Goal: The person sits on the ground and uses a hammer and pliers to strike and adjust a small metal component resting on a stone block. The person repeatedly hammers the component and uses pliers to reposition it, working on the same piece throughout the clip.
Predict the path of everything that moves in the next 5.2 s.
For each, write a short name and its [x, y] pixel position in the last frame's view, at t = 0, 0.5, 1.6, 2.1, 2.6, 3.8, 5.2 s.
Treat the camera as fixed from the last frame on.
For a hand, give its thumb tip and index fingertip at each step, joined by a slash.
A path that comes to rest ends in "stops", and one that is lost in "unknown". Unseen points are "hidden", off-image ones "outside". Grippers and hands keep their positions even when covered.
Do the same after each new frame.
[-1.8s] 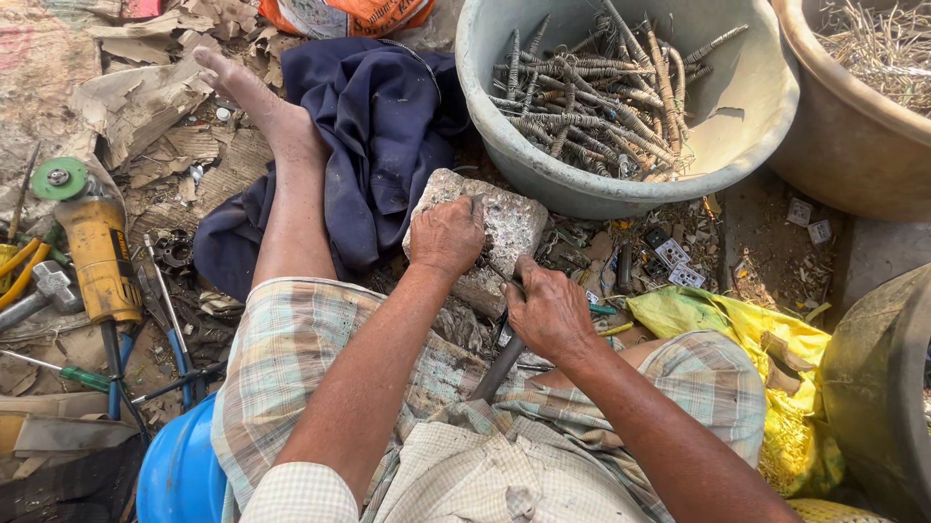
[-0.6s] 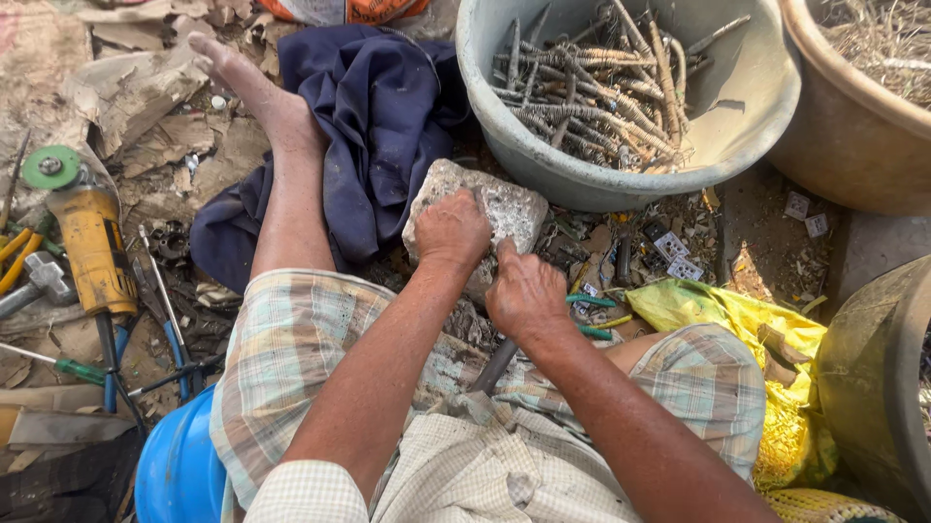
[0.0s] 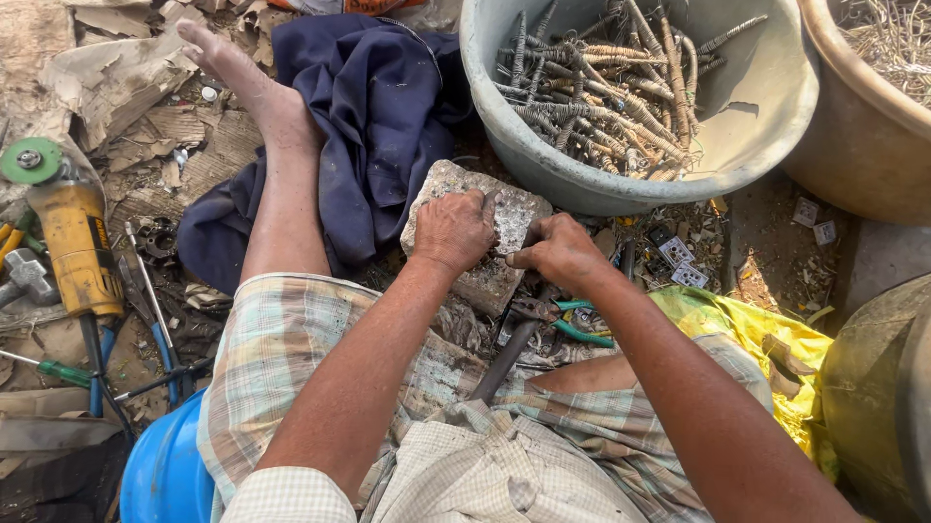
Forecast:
small copper-wound motor stator: [487, 232] [517, 272] [552, 427] [551, 448] [551, 469] outside [324, 498]
thin dark-handled prying tool: [518, 251] [551, 287] [596, 438] [601, 490] [587, 500] outside [464, 467]
left hand: [490, 185]/[473, 198] [521, 229]/[500, 245] [554, 379]/[531, 389] [573, 398]/[546, 405] [558, 418]/[533, 423] [383, 517]/outside [315, 449]/[337, 481]
right hand: [505, 258]/[521, 256] [544, 291]/[554, 288] [568, 478]/[589, 444] [578, 502]/[599, 481] outside/[602, 498] outside/[603, 502] [452, 462]/[466, 446]

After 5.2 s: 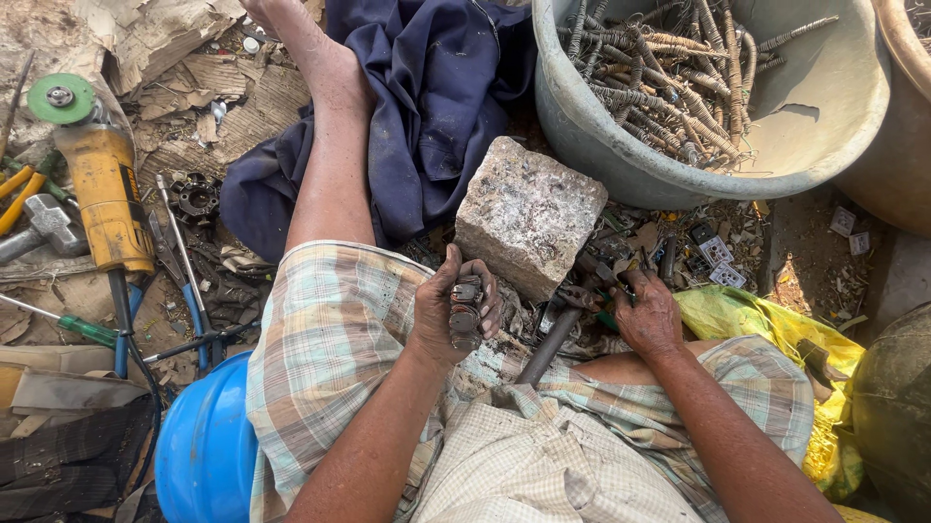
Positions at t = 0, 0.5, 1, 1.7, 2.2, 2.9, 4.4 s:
small copper-wound motor stator: [465, 308] [460, 311] [469, 316] [465, 333] [501, 323] [515, 300] [558, 242]
left hand: [447, 246]/[481, 285] [440, 253]/[468, 282] [448, 267]/[456, 282] [438, 304]/[445, 308] [490, 325]/[495, 322] [499, 300]/[504, 298] [544, 252]/[539, 238]
right hand: [607, 277]/[620, 261] [595, 284]/[607, 268] [532, 327]/[532, 304] [457, 348]/[476, 310] [508, 343]/[507, 301] [513, 257]/[510, 245] [787, 389]/[785, 384]

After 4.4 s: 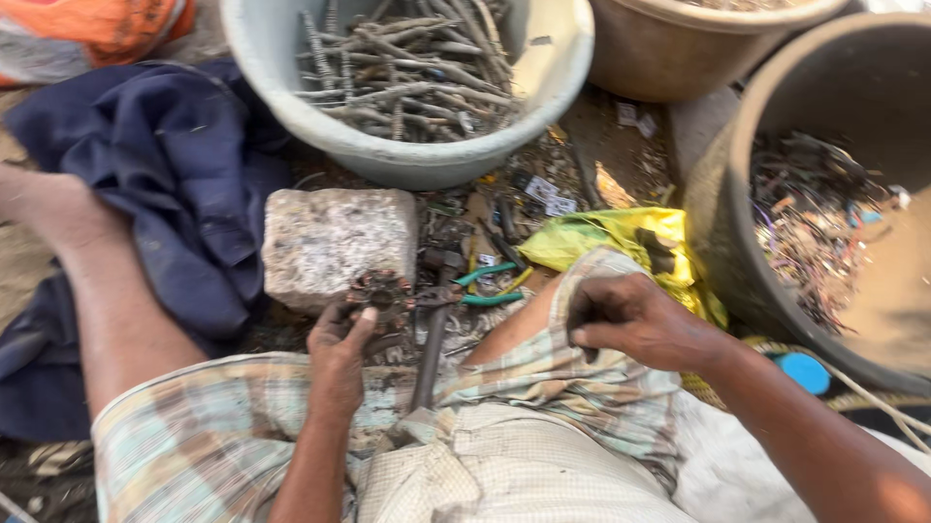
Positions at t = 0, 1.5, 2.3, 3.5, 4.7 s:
small copper-wound motor stator: [381, 299] [286, 297] [289, 273] [291, 225] [301, 196]
thin dark-handled prying tool: hidden [458, 229] [485, 244] [329, 209] [325, 191]
left hand: [372, 316]/[366, 304] [268, 304]/[274, 297] [293, 279]/[273, 266] [271, 182]/[266, 213] [275, 156]/[269, 181]
right hand: [580, 338]/[580, 334] [442, 250]/[451, 232] [477, 234]/[466, 222] [326, 214]/[345, 209] [329, 198]/[342, 190]

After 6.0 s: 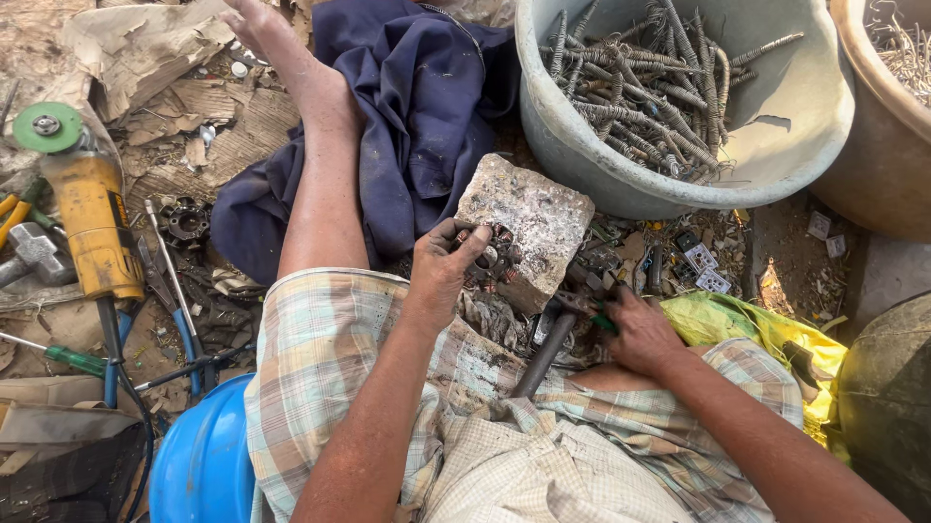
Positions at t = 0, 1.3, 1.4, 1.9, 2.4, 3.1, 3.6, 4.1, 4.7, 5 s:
small copper-wound motor stator: [487, 253] [505, 288] [511, 289] [524, 280] [535, 282] [514, 267] [527, 250] [552, 244] [543, 237] [543, 237]
green-handled pliers: [594, 312] [600, 364] [600, 364] [611, 372] [619, 369] [598, 335] [624, 342] [638, 331] stops
left hand: [487, 232]/[486, 237] [529, 271]/[514, 263] [537, 279]/[518, 269] [551, 293]/[526, 282] [562, 294]/[534, 282] [537, 260]/[515, 265] [556, 245]/[531, 248] [591, 240]/[566, 227] [688, 262]/[704, 243] outside
right hand: [606, 338]/[606, 322] [611, 430]/[582, 387] [614, 430]/[583, 390] [631, 435]/[595, 400] [619, 396]/[601, 396] [598, 377]/[614, 378] [653, 369]/[647, 347] [680, 351]/[660, 330] [677, 329]/[678, 308] [669, 330]/[672, 310]

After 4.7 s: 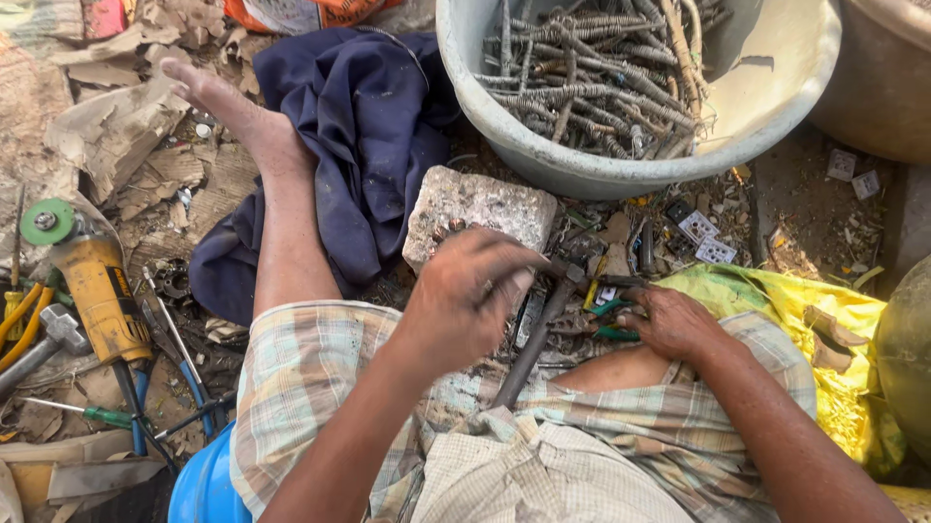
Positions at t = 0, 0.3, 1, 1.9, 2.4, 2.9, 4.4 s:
small copper-wound motor stator: [454, 235] [454, 235] [454, 235] [454, 235] [454, 235] hidden [481, 249]
steel chisel with mushroomed head: hidden hidden hidden [637, 242] [565, 351] [453, 253] [458, 226]
left hand: [516, 278]/[526, 257] [212, 57]/[117, 28] [439, 332]/[440, 309] [433, 334]/[437, 324] [544, 396]/[541, 340] [484, 276]/[475, 276] [473, 219]/[470, 206]
right hand: [622, 318]/[628, 294] [615, 320]/[623, 296] [648, 279]/[652, 268] [626, 257]/[644, 247] [577, 352]/[573, 340] [519, 353]/[531, 344] [486, 275]/[494, 229]

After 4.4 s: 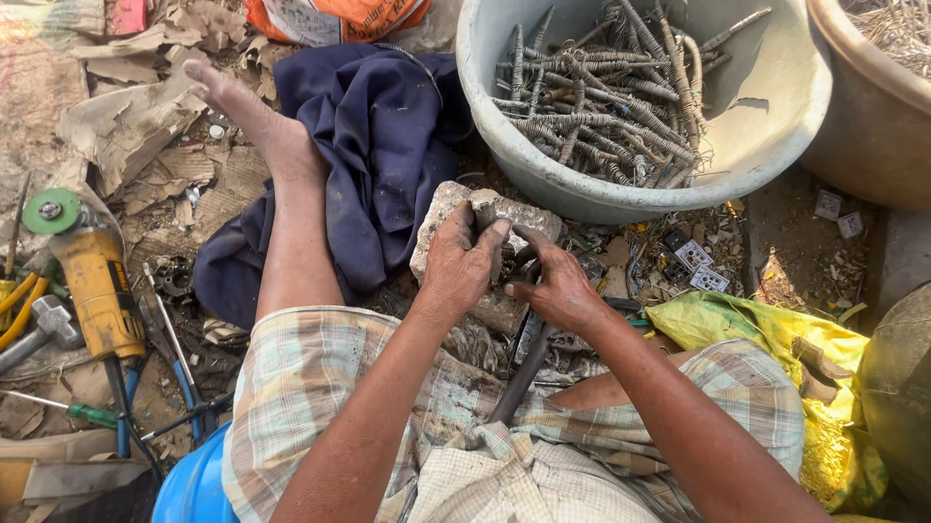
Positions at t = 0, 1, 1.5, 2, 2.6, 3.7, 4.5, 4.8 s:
small copper-wound motor stator: [502, 259] hidden hidden hidden [456, 267] stops
dark-handled rusty hammer: [531, 356] [532, 357] [588, 374] [595, 403] [763, 259] [653, 267] [652, 285] [601, 365]
steel chisel with mushroomed head: [486, 232] [511, 206] [513, 203] [523, 213] [535, 227] [505, 250] [489, 270] [490, 275]
left hand: [504, 225]/[499, 213] [532, 223]/[516, 207] [537, 215]/[519, 200] [541, 232]/[526, 217] [537, 250]/[524, 234] [512, 261]/[500, 251] [496, 285]/[483, 267] [498, 283]/[484, 273]
right hand: [508, 284]/[518, 239] [527, 357]/[521, 368] [579, 371]/[582, 379] [620, 462]/[600, 435] [737, 341]/[760, 250] [644, 343]/[668, 256] [631, 369]/[657, 288] [607, 411]/[621, 332]

